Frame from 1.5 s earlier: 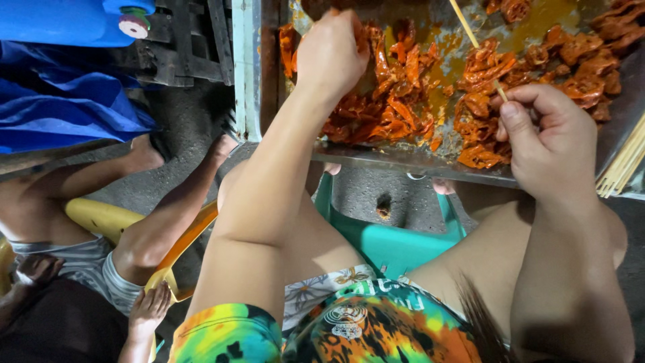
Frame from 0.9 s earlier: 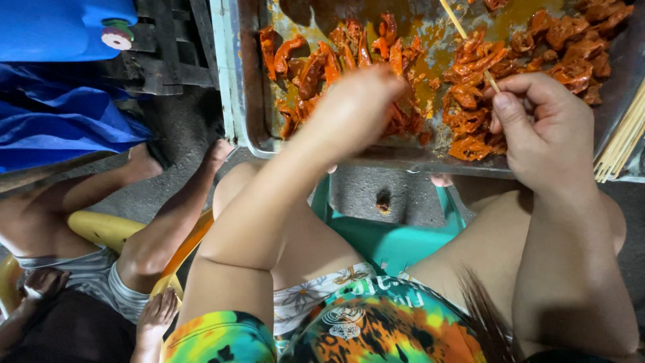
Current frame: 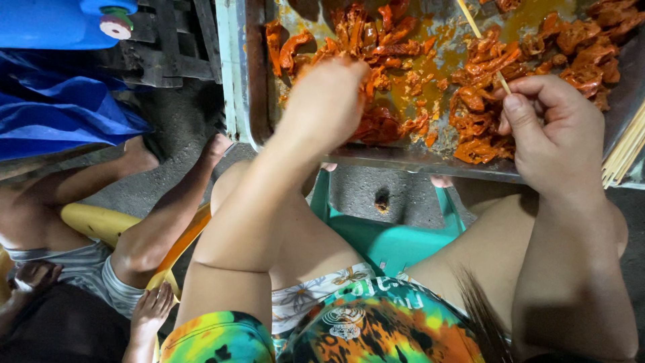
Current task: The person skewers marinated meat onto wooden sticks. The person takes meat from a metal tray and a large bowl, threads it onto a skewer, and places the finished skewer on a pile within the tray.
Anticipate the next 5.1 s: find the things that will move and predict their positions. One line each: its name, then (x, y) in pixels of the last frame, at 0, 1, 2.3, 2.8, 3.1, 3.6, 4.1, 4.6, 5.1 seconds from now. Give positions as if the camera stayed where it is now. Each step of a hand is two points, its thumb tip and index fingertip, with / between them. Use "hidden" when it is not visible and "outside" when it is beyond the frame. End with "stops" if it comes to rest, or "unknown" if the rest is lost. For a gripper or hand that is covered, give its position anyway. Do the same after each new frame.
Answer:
wooden skewer with marinated meat: (485, 48) (480, 23) outside (486, 4) (451, 55) (439, 69) (459, 54) outside outside
small strip of marinated meat: hidden hidden (375, 23) (350, 3) outside (373, 5) outside outside outside
left hand: (350, 93)/(358, 71) (352, 86)/(339, 36) (362, 39)/(362, 18) (344, 22)/(352, 3) (342, 3)/outside (368, 14)/outside (399, 29)/outside outside outside
right hand: (508, 97)/(503, 100) (504, 79)/(498, 77) (523, 62)/(514, 62) (509, 67)/(507, 62) (493, 105)/(491, 90) (481, 109)/(476, 93) (500, 104)/(495, 86) outside outside

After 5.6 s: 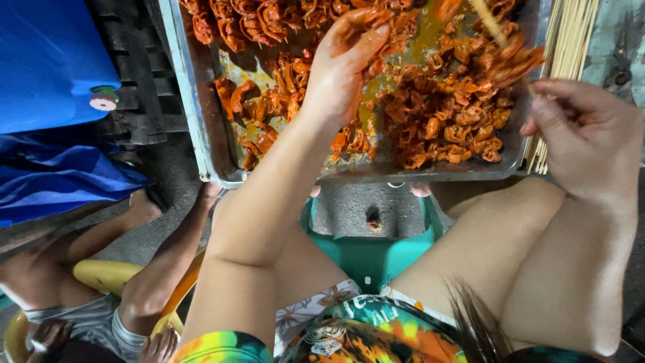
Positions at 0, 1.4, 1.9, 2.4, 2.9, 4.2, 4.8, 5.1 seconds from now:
wooden skewer with marinated meat: (507, 52) (445, 84) (443, 86) (443, 84) (449, 74) (440, 83) (439, 87) (435, 91)
curled piece of marinated meat: (391, 32) (394, 32) (390, 38) (392, 38) (401, 25) (389, 33) (390, 39) (390, 46)
left hand: (379, 28)/(380, 12) (385, 41)/(390, 22) (370, 27)/(367, 10) (372, 26)/(376, 16) (388, 51)/(389, 12) (352, 22)/(346, 6) (356, 36)/(372, 20) (363, 60)/(384, 18)
right hand: (538, 102)/(538, 88) (488, 119)/(484, 104) (486, 124)/(483, 109) (486, 123)/(481, 110) (488, 120)/(485, 109) (479, 123)/(476, 114) stops

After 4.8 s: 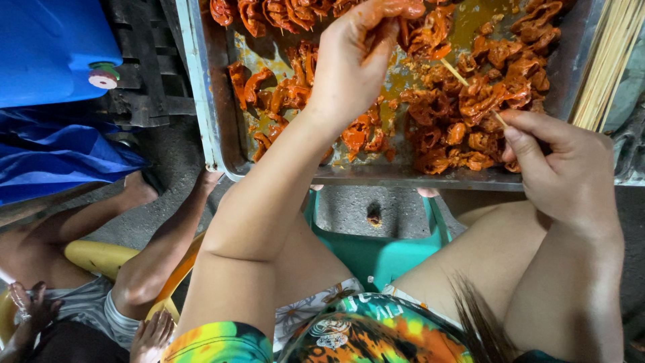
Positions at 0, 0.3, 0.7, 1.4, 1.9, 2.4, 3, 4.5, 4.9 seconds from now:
wooden skewer with marinated meat: (471, 88) (466, 92) (470, 77) (475, 64) (462, 48) (459, 50) (456, 49) (471, 42) (465, 36)
curled piece of marinated meat: (427, 33) (427, 40) (457, 65) (467, 55) (457, 45) (454, 45) (450, 41) (465, 34) (459, 29)
left hand: (393, 27)/(413, 11) (396, 53)/(427, 10) (404, 56)/(415, 16) (316, 106)/(309, 82) (297, 91)/(288, 76) (295, 87)/(284, 54) (317, 109)/(298, 99) (299, 84)/(290, 71) (291, 71)/(296, 45)
right hand: (511, 129)/(507, 116) (507, 129)/(505, 114) (510, 123)/(508, 108) (516, 112)/(513, 102) (504, 102)/(500, 90) (500, 100)/(497, 90) (496, 100)/(492, 90) (505, 95)/(503, 82) (502, 89)/(499, 74)

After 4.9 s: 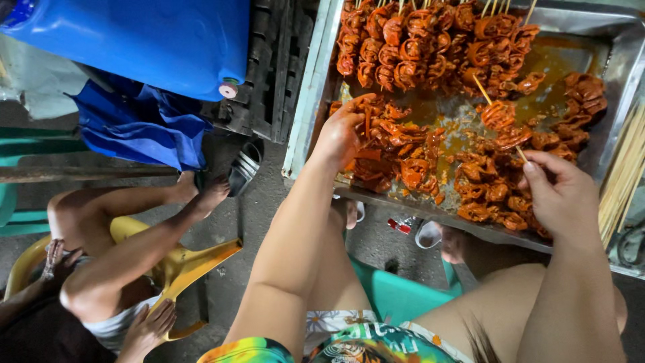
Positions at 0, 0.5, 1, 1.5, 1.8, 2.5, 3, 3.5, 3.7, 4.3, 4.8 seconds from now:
wooden skewer with marinated meat: (502, 121) (462, 141) (448, 144) (452, 140) (451, 144) (450, 145) (584, 123) (625, 136) (615, 135) (570, 135) (594, 132)
curled piece of marinated meat: (498, 115) (456, 135) (442, 139) (447, 136) (446, 141) (443, 140) (583, 121) (622, 130) (608, 130) (568, 130) (592, 126)
thin strip of marinated meat: (363, 109) (392, 110) (407, 105) (407, 104) (401, 106) (419, 104) (552, 100) (546, 104) (544, 106) (536, 111) hidden
left hand: (363, 112)/(370, 96) (386, 107)/(398, 95) (407, 113)/(416, 96) (400, 114)/(407, 93) (395, 112)/(397, 98) (416, 121)/(417, 101) (451, 133)/(467, 112) (491, 140)/(476, 136) (494, 142)/(490, 128) (498, 99)/(496, 90) (492, 138)/(491, 129)
right hand: (526, 164)/(524, 153) (497, 181)/(490, 167) (485, 183)/(478, 168) (488, 181)/(483, 166) (488, 182)/(482, 168) (485, 184)/(479, 170) (602, 185)/(601, 171) (633, 190)/(635, 174) (623, 184)/(623, 169) (598, 191)/(593, 177) (610, 186)/(607, 171)

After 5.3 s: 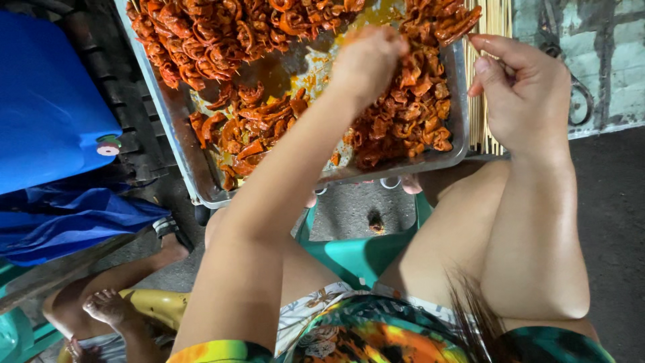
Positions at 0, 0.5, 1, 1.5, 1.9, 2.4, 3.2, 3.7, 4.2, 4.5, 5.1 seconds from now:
wooden skewer with marinated meat: (445, 14) (437, 16) (407, 43) (391, 56) (391, 55) (395, 42) (392, 40) (390, 46) (391, 42) (391, 42) (379, 45)
folded piece of marinated meat: (395, 46) (359, 26) (336, 15) (336, 16) (339, 14) (361, 18) (350, 19) (357, 24) (348, 12) (353, 10) (336, 20)
left hand: (383, 56)/(398, 46) (363, 30)/(354, 12) (318, 20)/(316, 9) (318, 14)/(319, 3) (322, 27)/(324, 9) (324, 42)/(301, 17) (311, 26)/(310, 14) (370, 42)/(353, 5) (355, 41)/(330, 2) (330, 45)/(331, 28) (306, 28)/(303, 19)
right hand: (483, 64)/(477, 43) (478, 65)/(471, 47) (467, 87)/(458, 72) (454, 94)/(445, 78) (451, 91)/(442, 75) (453, 84)/(446, 70) (449, 84)/(444, 68) (444, 89)/(437, 74) (444, 89)/(437, 72) (446, 86)/(440, 71) (443, 89)/(436, 75)

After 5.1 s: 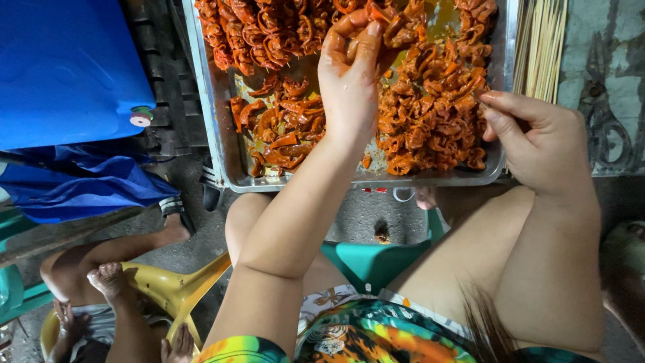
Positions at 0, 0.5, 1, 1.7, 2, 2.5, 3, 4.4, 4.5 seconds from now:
wooden skewer with marinated meat: (435, 58) (434, 61) (434, 56) (430, 58) (426, 58) (425, 50) (432, 54) (313, 52) (301, 51)
left hand: (370, 29)/(369, 20) (377, 35)/(379, 22) (375, 35)/(366, 3) (435, 55)/(417, 17) (460, 82)/(440, 39) (456, 83)/(439, 45) (464, 79)/(446, 32) (355, 153)/(345, 135) (357, 152)/(347, 137)
right hand: (490, 111)/(486, 96) (490, 110)/(486, 97) (489, 111)/(482, 95) (481, 116)/(475, 99) (477, 115)/(473, 102) (473, 116)/(470, 112) (479, 114)/(473, 105) unknown

